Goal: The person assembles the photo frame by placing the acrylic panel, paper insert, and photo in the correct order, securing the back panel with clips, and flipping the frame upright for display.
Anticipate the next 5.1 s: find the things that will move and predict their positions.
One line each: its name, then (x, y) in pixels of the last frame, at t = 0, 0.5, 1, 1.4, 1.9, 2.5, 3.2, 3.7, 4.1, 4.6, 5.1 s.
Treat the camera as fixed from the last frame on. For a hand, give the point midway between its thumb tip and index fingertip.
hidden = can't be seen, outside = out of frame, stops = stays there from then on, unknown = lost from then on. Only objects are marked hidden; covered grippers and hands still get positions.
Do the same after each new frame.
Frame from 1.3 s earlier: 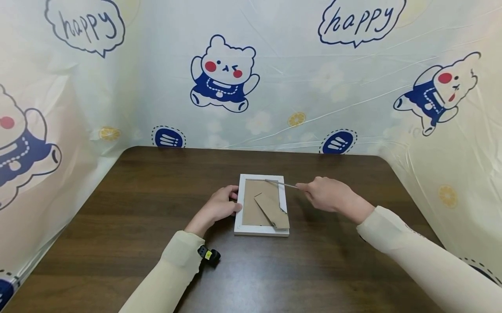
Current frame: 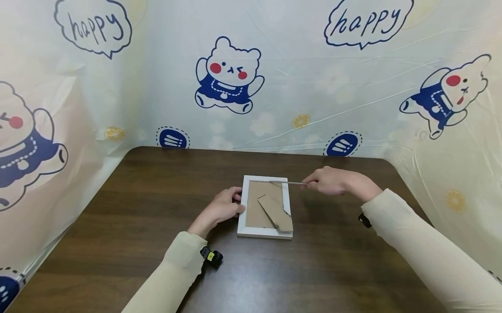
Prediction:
screwdriver with yellow handle: (304, 183) (302, 183) (300, 186) (298, 189) (297, 192) (296, 196) (295, 199) (296, 202) (296, 199) (304, 188) (295, 203)
right hand: (297, 187) (296, 186) (294, 189) (299, 195) (298, 197) (299, 201) (296, 203) (294, 204) (295, 203) (298, 194) (291, 209)

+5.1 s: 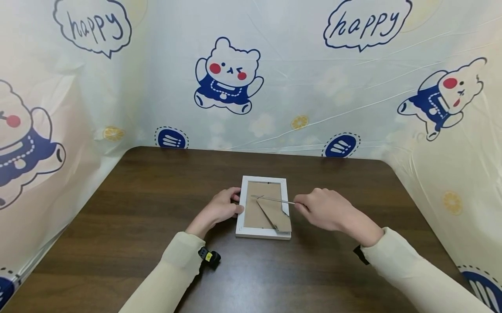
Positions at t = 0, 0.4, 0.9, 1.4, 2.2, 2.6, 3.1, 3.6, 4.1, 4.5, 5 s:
screwdriver with yellow handle: (294, 203) (288, 207) (287, 207) (287, 209) (286, 209) (286, 209) (286, 209) (285, 211) stops
right hand: (290, 210) (287, 213) (288, 215) (286, 216) (286, 217) (286, 218) (287, 217) (286, 220) stops

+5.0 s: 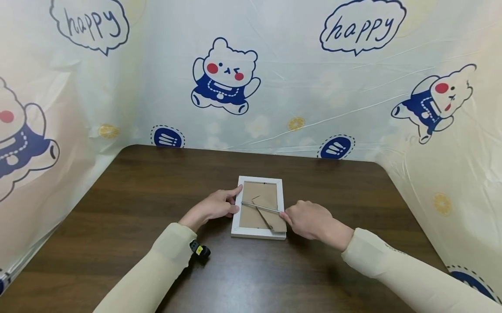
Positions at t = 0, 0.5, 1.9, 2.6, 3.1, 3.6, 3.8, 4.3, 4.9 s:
screwdriver with yellow handle: (282, 213) (282, 213) (290, 212) (283, 214) (282, 214) (282, 214) (282, 211) (299, 216) (305, 229)
right hand: (281, 222) (282, 222) (287, 222) (282, 224) (281, 224) (280, 223) (280, 217) (296, 222) (307, 235)

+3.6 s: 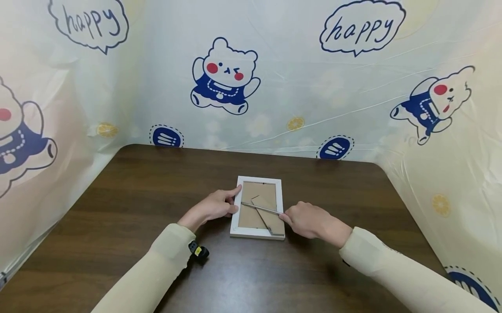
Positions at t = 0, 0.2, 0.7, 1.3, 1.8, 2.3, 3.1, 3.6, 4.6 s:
screwdriver with yellow handle: (281, 214) (281, 211) (298, 217) (304, 229) stops
right hand: (279, 223) (279, 217) (295, 222) (306, 235) (307, 235) (306, 237) (304, 237) stops

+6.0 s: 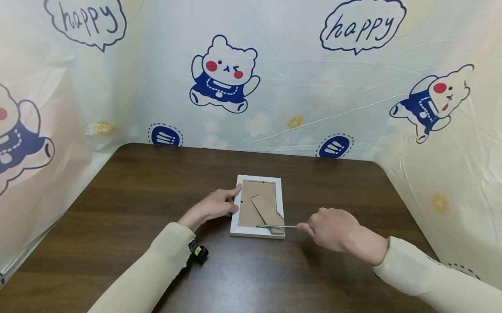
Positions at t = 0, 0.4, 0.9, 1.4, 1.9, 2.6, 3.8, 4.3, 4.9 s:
screwdriver with yellow handle: (300, 227) (299, 227) (299, 227) (299, 228) (301, 227) (318, 208) (318, 215) stops
right hand: (301, 235) (300, 236) (301, 236) (300, 237) (303, 236) (312, 215) (311, 221) stops

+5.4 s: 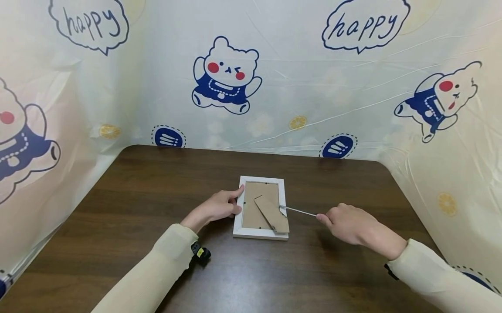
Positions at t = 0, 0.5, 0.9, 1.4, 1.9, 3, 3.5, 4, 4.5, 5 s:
right hand: (317, 226) (317, 226) (317, 227) (318, 225) (318, 219) (322, 219) (322, 222) (322, 222) (320, 217) (316, 214)

